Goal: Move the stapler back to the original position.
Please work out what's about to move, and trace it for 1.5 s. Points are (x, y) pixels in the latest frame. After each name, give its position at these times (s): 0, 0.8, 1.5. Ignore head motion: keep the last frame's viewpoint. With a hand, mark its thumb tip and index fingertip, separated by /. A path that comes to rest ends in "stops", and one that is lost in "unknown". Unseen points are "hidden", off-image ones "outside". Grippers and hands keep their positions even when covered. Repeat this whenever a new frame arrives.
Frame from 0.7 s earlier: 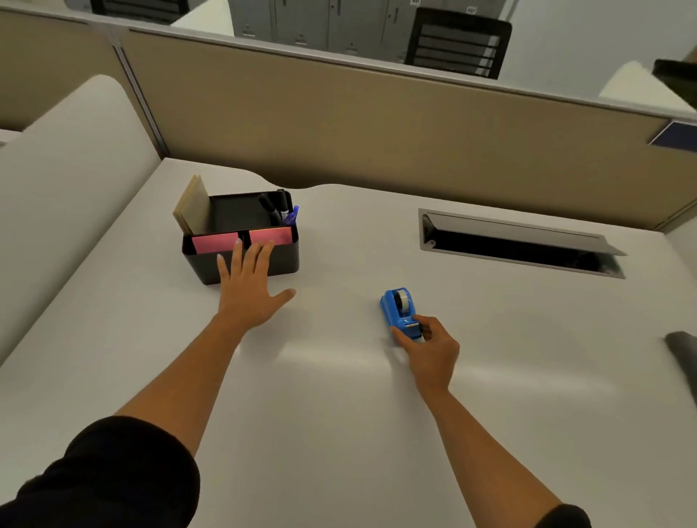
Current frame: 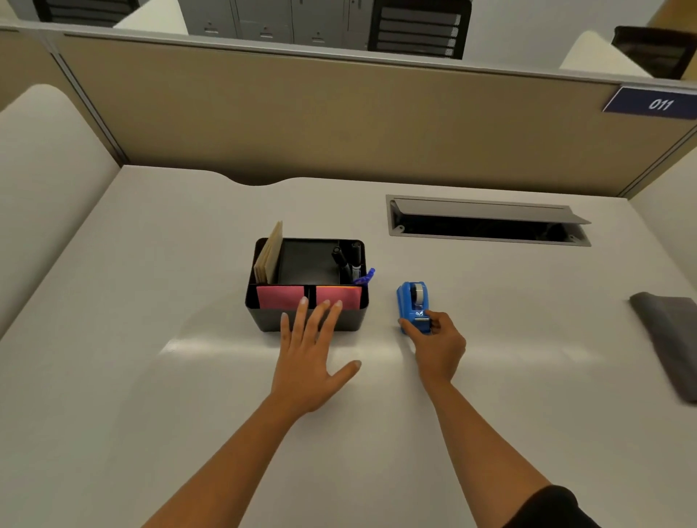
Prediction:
black desk organizer with stationery: (308, 283) (320, 285) (323, 286)
left hand: (358, 357)/(335, 303) (367, 359)/(346, 304) (368, 359)/(349, 304)

